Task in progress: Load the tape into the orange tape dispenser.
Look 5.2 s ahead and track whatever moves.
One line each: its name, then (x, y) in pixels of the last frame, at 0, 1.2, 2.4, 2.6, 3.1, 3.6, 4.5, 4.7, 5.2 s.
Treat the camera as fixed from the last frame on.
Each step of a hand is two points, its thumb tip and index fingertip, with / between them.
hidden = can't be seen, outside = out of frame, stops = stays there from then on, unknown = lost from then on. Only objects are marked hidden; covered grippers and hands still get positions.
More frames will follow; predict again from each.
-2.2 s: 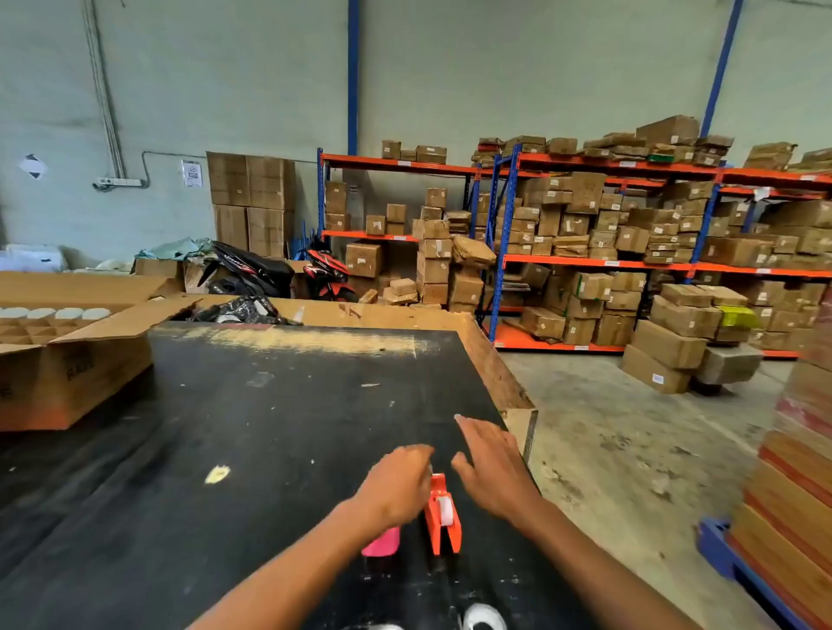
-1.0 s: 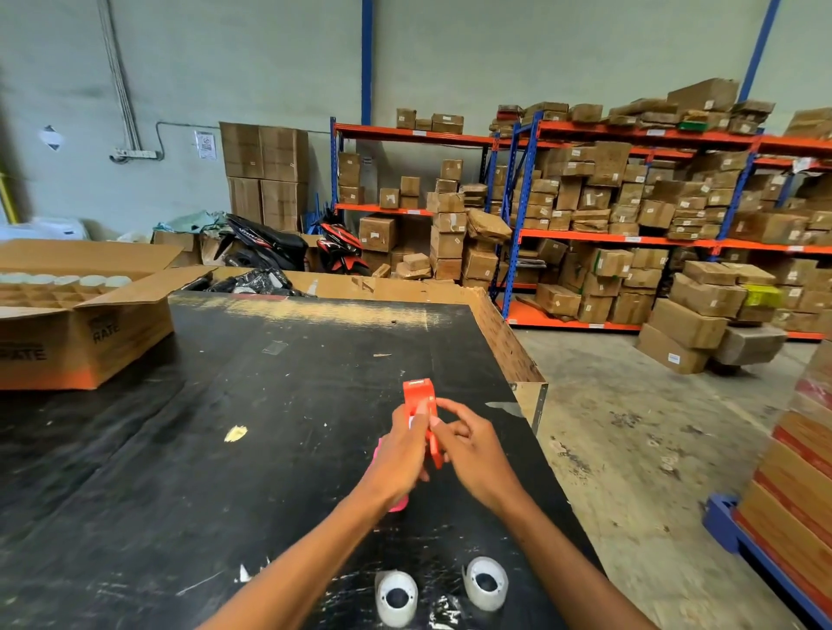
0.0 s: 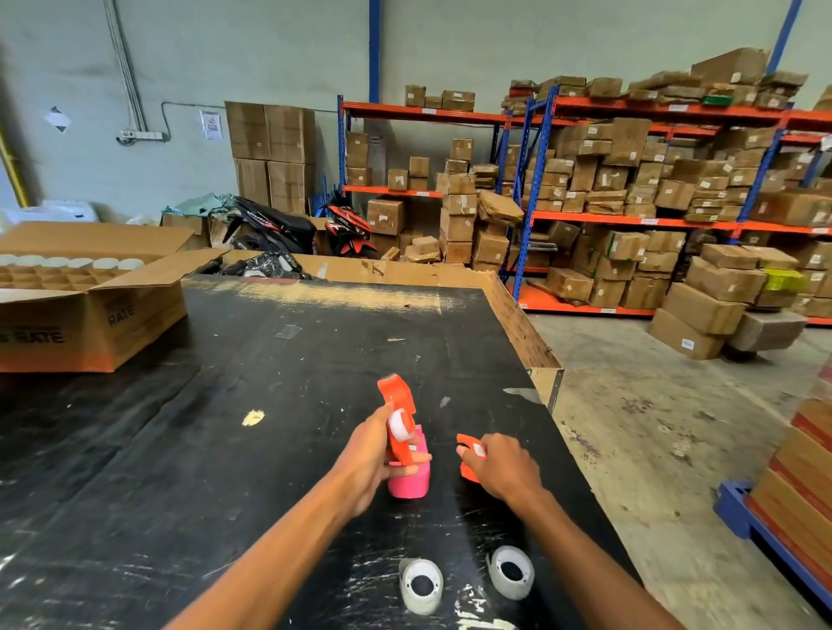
orange tape dispenser body: (398, 416) (457, 467) (395, 448) (391, 447) (397, 449) (390, 448) (394, 438) (402, 442) (401, 450)
orange dispenser side cover: (469, 457) (484, 471) (478, 463) (470, 462) (424, 447) (410, 447) (409, 440) (417, 448) (418, 456)
thin white tape roll: (402, 423) hidden (562, 583) stops
thick clear tape roll: (511, 572) (511, 571) (406, 459) (401, 458) (403, 456) (392, 457) (394, 450) (399, 457) (404, 462)
left hand: (393, 404)/(418, 418) (463, 464)/(467, 469) (395, 442)/(405, 444) (390, 444)/(401, 444) (394, 441)/(412, 445) (386, 435)/(400, 422) (385, 424)/(401, 411) (394, 429)/(403, 408) (394, 435)/(404, 415)
right hand: (463, 446)/(481, 456) (498, 590)/(495, 520) (466, 453)/(480, 457) (463, 465)/(467, 454) (423, 448)/(416, 427) (405, 453)/(400, 425) (413, 423)/(399, 415) (398, 440)/(397, 418) (402, 442)/(408, 440)

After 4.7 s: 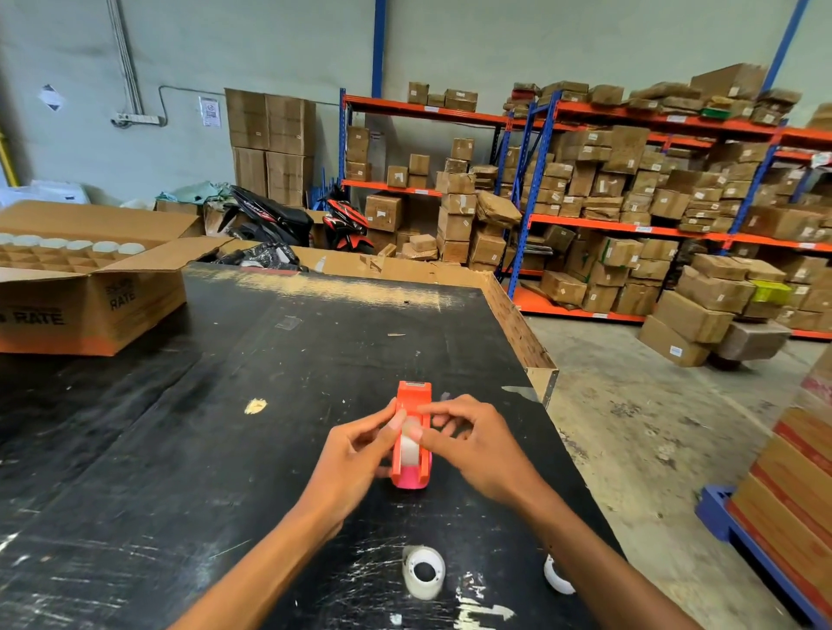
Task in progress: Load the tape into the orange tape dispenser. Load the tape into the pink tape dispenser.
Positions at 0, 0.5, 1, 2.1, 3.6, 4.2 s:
orange tape dispenser body: (412, 431) (409, 445) (408, 478) (491, 456) (483, 449) (458, 453)
orange dispenser side cover: (426, 438) (426, 446) (426, 463) (473, 457) (490, 466) (478, 461)
thick clear tape roll: (410, 446) (413, 451) (411, 470) (449, 461) (475, 457) (473, 454)
left hand: (404, 418)/(411, 399) (403, 425)/(412, 406) (425, 437)/(428, 418) (459, 439)/(463, 432) (420, 450)/(399, 406) (427, 477)/(415, 443)
right hand: (407, 429)/(407, 408) (411, 432)/(417, 430) (423, 396)/(429, 401) (468, 392)/(466, 402) (450, 401)/(455, 426) (403, 435)/(421, 440)

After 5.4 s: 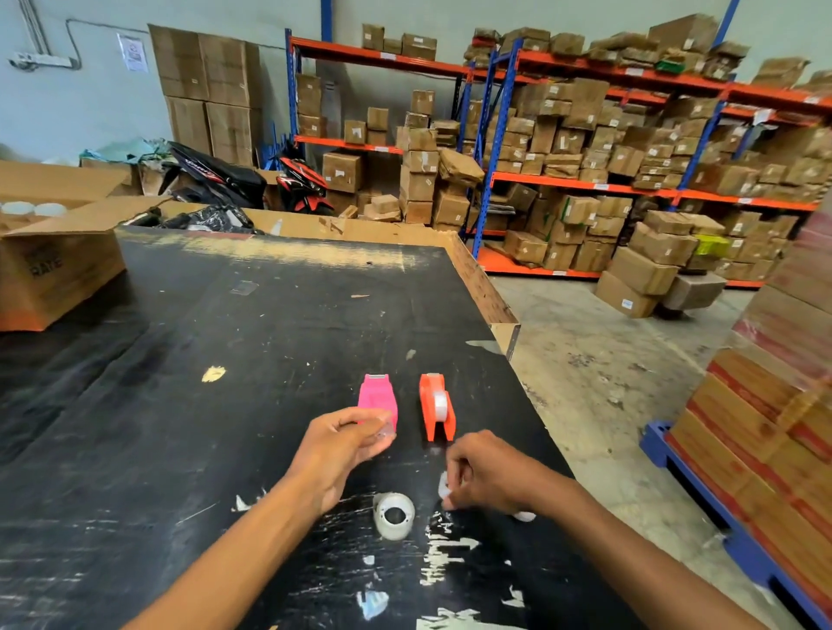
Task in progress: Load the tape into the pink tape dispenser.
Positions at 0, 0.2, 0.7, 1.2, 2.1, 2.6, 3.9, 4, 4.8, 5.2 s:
thick clear tape roll: (394, 516) (394, 516) (379, 492) (357, 428) (375, 405) (381, 385) (379, 402) stops
thin white tape roll: (446, 486) (447, 505) (452, 505) stops
small translucent tape spool: (386, 427) (376, 434) (342, 448) (342, 434) (371, 406) hidden hidden hidden hidden hidden
left hand: (386, 424)/(391, 420) (372, 428)/(383, 421) (336, 443)/(347, 435) (343, 430)/(353, 422) (373, 397)/(384, 399) (359, 388)/(389, 382) (382, 413)/(370, 385) (381, 410)/(369, 386) (379, 396)/(372, 406) (380, 394)/(373, 404)
right hand: (444, 502)/(452, 494) (450, 524)/(456, 512) (371, 501)/(369, 452) (355, 444)/(362, 395) (368, 420)/(376, 390) (369, 380)/(382, 387) (368, 381)/(385, 396) (376, 384)/(382, 397) (378, 369)/(372, 364) (383, 362)/(376, 358)

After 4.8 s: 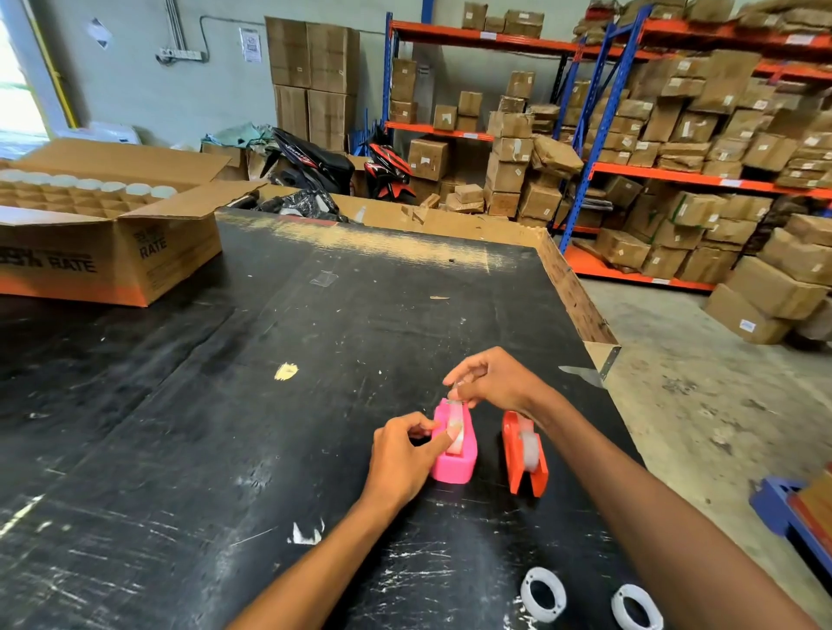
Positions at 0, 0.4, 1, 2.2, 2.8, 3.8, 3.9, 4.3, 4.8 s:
orange dispenser side cover: (539, 464) (539, 464) (539, 464) (547, 480) (537, 468) (533, 465) (532, 459) (532, 459) hidden
thin white tape roll: (637, 609) (637, 609) (637, 609) (637, 609) (637, 609) (637, 609) (637, 609) (637, 619) (466, 521)
thin white tape roll: (543, 595) (543, 595) (543, 595) (543, 595) (543, 595) (543, 595) (543, 595) (544, 588) (394, 501)
left hand: (456, 431)/(447, 439) (457, 428)/(448, 437) (455, 429)/(450, 436) (463, 449)/(449, 427) (463, 447)/(448, 423) (458, 435)/(432, 403) (471, 435)/(464, 415) outside/(568, 552) (406, 516)/(409, 487)
right hand: (457, 396)/(449, 388) (463, 386)/(455, 380) (459, 398)/(450, 393) (504, 433)/(521, 394) (504, 414)/(519, 386) (512, 424)/(541, 408) (535, 430)/(560, 415) outside/(623, 554) (460, 535)/(462, 504)

